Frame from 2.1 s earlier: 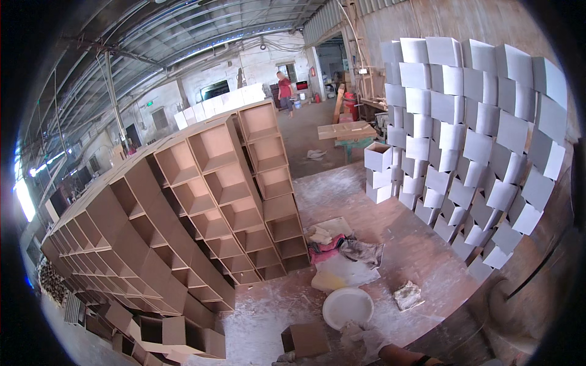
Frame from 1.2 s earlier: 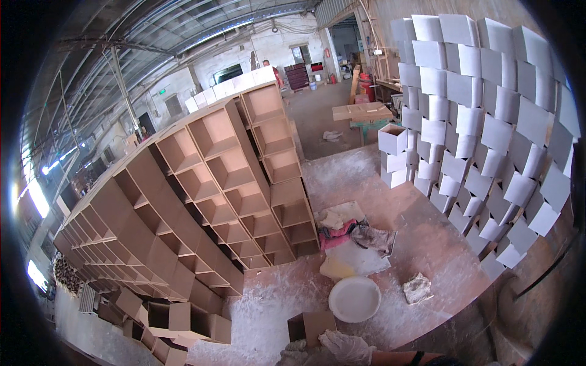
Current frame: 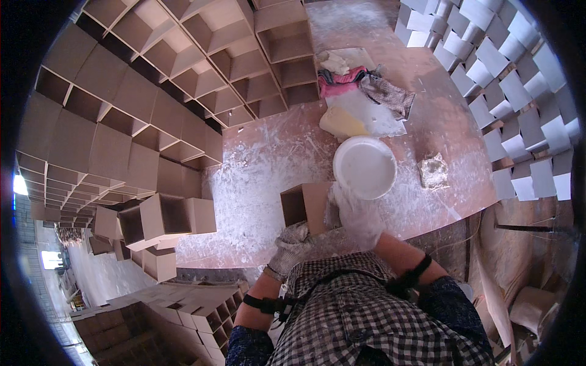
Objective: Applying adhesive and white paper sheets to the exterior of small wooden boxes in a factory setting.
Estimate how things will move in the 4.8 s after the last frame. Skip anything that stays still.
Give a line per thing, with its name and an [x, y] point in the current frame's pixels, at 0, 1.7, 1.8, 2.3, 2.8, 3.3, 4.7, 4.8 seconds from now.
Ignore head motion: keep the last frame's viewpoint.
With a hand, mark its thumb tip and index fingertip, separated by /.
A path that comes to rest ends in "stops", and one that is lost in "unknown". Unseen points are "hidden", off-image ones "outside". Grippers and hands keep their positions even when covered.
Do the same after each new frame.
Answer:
small open wooden box: [309, 208] [309, 210] [308, 209] [307, 208] [308, 208] [310, 210] [319, 193] [318, 192]
crumpled white-soaked wiping rag: [335, 199] [314, 188] [313, 187] [311, 196] [326, 192] [331, 192] hidden hidden
left hand: [322, 236]/[315, 228] [325, 236]/[322, 230] [326, 235]/[324, 230] [327, 235]/[325, 226] [323, 235]/[316, 229] [319, 236]/[319, 228] [331, 221]/[331, 208] [331, 219]/[328, 209]
right hand: [344, 212]/[338, 193] [317, 205]/[311, 186] [317, 199]/[311, 180] [318, 208]/[313, 196] [334, 204]/[325, 186] [340, 199]/[333, 189] [325, 205]/[325, 185] [327, 210]/[327, 191]

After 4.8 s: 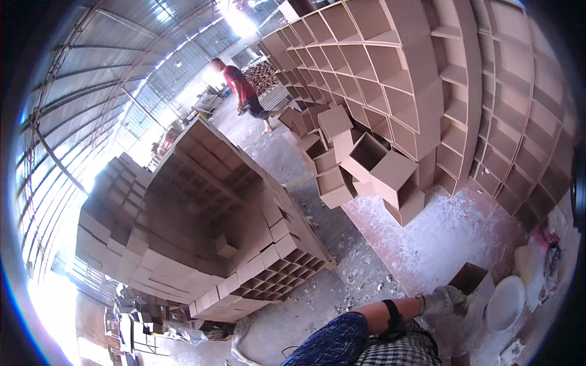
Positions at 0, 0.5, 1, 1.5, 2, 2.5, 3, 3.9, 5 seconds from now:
small open wooden box: [472, 285] [471, 287] [467, 284] [461, 276] [459, 279] [462, 280] [461, 279] [459, 282] [459, 275]
crumpled white-soaked wiping rag: hidden hidden hidden [494, 276] [465, 296] [481, 282] [477, 291] [485, 295] [452, 330]
left hand: [456, 309]/[460, 301] [459, 302]/[461, 293] [450, 301]/[450, 294] [450, 305]/[452, 297] [441, 293]/[445, 288] [441, 298]/[444, 294] [439, 296]/[445, 292] [436, 302]/[448, 293] [443, 299]/[446, 292]
right hand: [468, 301]/[485, 291] [470, 304]/[482, 293] [471, 325]/[478, 315] [494, 289]/[499, 271] [459, 313]/[468, 293] [476, 297]/[482, 281] [467, 309]/[478, 290] [475, 307]/[488, 290] [441, 339]/[454, 326]

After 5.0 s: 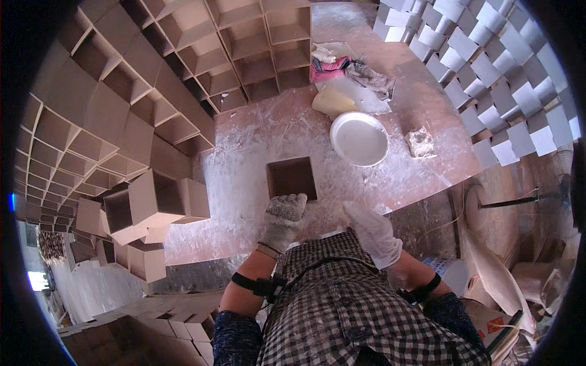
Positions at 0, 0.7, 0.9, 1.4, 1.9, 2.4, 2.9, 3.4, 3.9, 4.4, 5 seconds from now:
small open wooden box: [292, 180] [303, 189] [305, 190] [306, 190] [303, 189] [276, 188] [273, 185] [275, 184] [275, 185] [261, 203] [263, 212]
crumpled white-soaked wiping rag: [350, 210] [327, 181] [315, 213] [319, 204] [317, 203] [343, 189] [280, 214] [280, 209] [286, 203] [368, 189] [355, 203]
left hand: [309, 208]/[303, 203] [304, 203]/[307, 195] [304, 205]/[308, 193] [305, 203]/[306, 193] [306, 204]/[309, 189] [284, 185]/[278, 185] [280, 197]/[281, 187] [281, 197]/[284, 189] [282, 194]/[285, 186] [262, 213]/[270, 199] [279, 220]/[277, 200]
right hand: [356, 224]/[346, 207] [339, 198]/[330, 174] [332, 223]/[319, 203] [326, 220]/[317, 198] [322, 221]/[312, 201] [346, 204]/[339, 184] [294, 224]/[282, 205] [288, 222]/[277, 203] [291, 219]/[282, 200] [370, 206]/[364, 186] [362, 217]/[356, 195]

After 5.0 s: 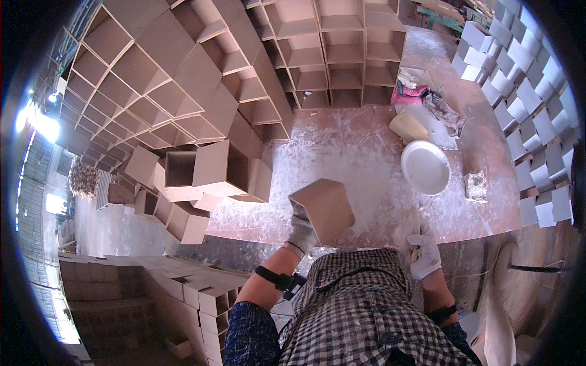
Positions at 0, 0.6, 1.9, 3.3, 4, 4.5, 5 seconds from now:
small open wooden box: [322, 210] [359, 217] [357, 229] [351, 217] [359, 216] stops
crumpled white-soaked wiping rag: [407, 225] [389, 214] [384, 242] [374, 223] [369, 218] [369, 229] [368, 222]
left hand: [334, 222]/[339, 204] [366, 236]/[377, 221] [366, 252]/[369, 239] [355, 246]/[356, 229] [355, 247]/[358, 227] [360, 231]/[361, 224] [359, 240]/[360, 219]
right hand: [411, 239]/[410, 218] [396, 229]/[394, 210] [387, 256]/[382, 245] [383, 233]/[375, 217] [375, 226]/[367, 207] [377, 238]/[366, 226] [379, 229]/[366, 216]

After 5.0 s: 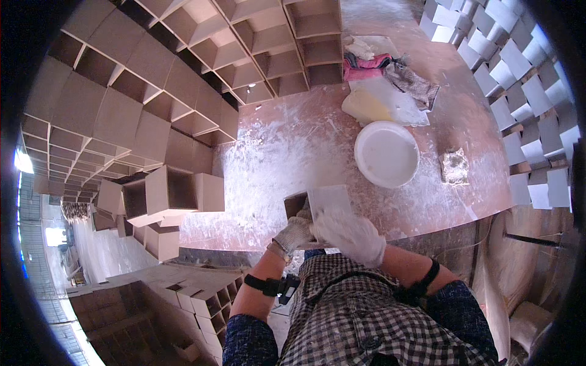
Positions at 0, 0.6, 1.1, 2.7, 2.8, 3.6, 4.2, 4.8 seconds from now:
crumpled white-soaked wiping rag: [319, 228] [338, 180] [333, 187] [364, 232] [373, 217] [338, 201] [346, 198] [394, 221]
left hand: [323, 238]/[322, 215] [311, 236]/[311, 229] [311, 235]/[311, 225] [308, 236]/[313, 222] [310, 236]/[315, 221] [312, 238]/[315, 220] [305, 236]/[306, 226] [312, 240]/[313, 225]
right hand: [333, 233]/[315, 222] [346, 202]/[333, 185] [342, 211]/[331, 192] [371, 245]/[363, 232] [378, 224]/[371, 210] [348, 224]/[332, 203] [355, 225]/[344, 206] [393, 236]/[393, 216]

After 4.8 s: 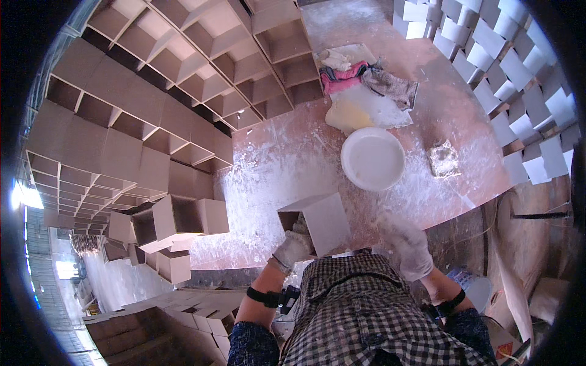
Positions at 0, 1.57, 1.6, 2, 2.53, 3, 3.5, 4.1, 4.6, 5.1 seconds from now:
small open wooden box: [314, 224] [290, 210] [291, 210] [302, 212] [310, 209] [317, 207] [316, 210] [318, 211] [323, 211] [317, 213]
crumpled white-soaked wiping rag: [385, 222] [322, 199] [315, 208] [375, 187] [316, 218] [316, 193] [323, 214] [324, 214] [307, 182] [312, 194]
left hand: [314, 251]/[314, 237] [308, 231]/[303, 207] [309, 232]/[304, 209] [313, 238]/[309, 215] [304, 228]/[307, 216] [313, 228]/[316, 219] [318, 230]/[319, 216] [314, 232]/[317, 221] [318, 230]/[319, 219] [318, 229]/[321, 218]
right hand: [386, 237]/[383, 218] [341, 220]/[326, 190] [336, 225]/[315, 198] [385, 205]/[377, 179] [334, 233]/[317, 222] [325, 200]/[312, 187] [332, 219]/[326, 193] [337, 214]/[334, 204] [317, 184]/[307, 176] [322, 197]/[310, 188]

